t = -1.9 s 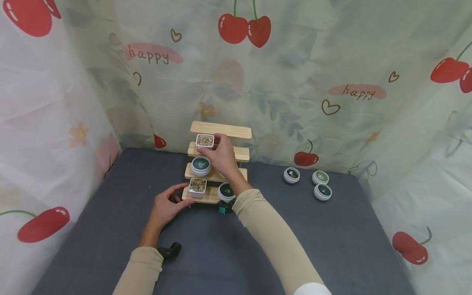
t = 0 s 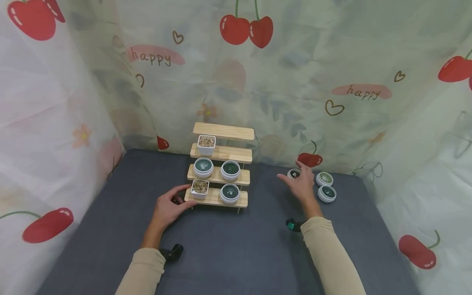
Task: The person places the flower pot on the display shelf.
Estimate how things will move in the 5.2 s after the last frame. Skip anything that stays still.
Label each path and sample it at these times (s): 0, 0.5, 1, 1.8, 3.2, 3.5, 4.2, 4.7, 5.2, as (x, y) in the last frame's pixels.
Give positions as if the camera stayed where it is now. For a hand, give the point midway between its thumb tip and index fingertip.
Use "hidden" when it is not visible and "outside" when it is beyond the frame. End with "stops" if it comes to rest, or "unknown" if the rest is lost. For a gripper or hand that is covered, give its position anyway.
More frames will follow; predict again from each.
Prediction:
round white pot with black filling: (294, 175) (294, 175) (295, 177) (295, 174) (249, 145) (236, 145) (233, 146) stops
right hand: (286, 166) (291, 174) (291, 176) (293, 172) (248, 145) (238, 144) (234, 146) stops

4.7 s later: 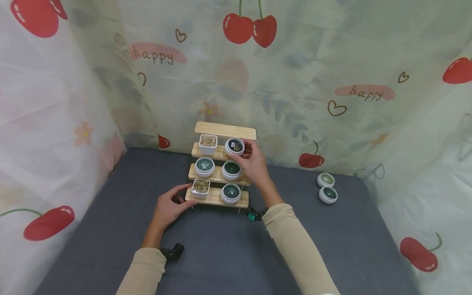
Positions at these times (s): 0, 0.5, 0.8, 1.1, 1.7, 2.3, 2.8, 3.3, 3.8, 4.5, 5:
right hand: (235, 147) (234, 147) (239, 147) (250, 148) (285, 154) (313, 167) (327, 182) (330, 192) stops

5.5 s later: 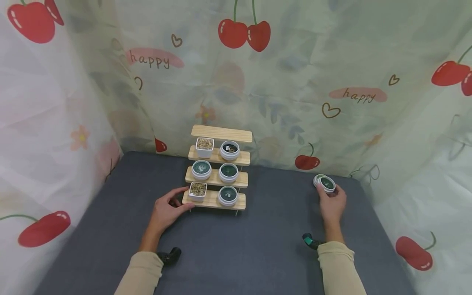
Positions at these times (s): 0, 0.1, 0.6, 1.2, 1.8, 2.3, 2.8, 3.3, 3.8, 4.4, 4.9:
round white pot with dark green filling: (327, 185) (324, 182) (308, 155) (275, 138) (244, 127) (221, 121) (211, 121) (211, 123) stops
right hand: (323, 182) (321, 179) (306, 154) (274, 139) (244, 128) (222, 123) (213, 122) (213, 123) (212, 124) (226, 124) (258, 128)

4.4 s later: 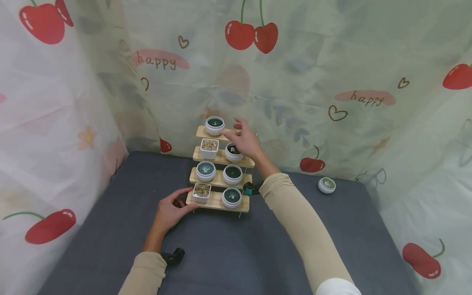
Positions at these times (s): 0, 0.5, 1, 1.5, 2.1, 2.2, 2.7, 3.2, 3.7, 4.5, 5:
round white pot with light green filling: (327, 185) (327, 185) (327, 185) (327, 185) (327, 185) (327, 185) (327, 185) (327, 184) (325, 185) (320, 168) (310, 148)
right hand: (231, 125) (263, 130) (298, 146) (321, 168) (331, 180) (330, 182) (323, 185) (323, 184) (324, 184) (319, 168) (310, 147)

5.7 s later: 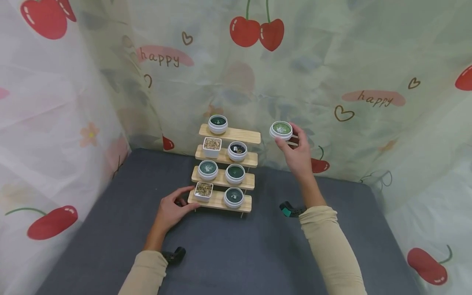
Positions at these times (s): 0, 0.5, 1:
round white pot with light green filling: (281, 131) (257, 126) (246, 124)
right hand: (282, 132) (258, 127) (247, 125)

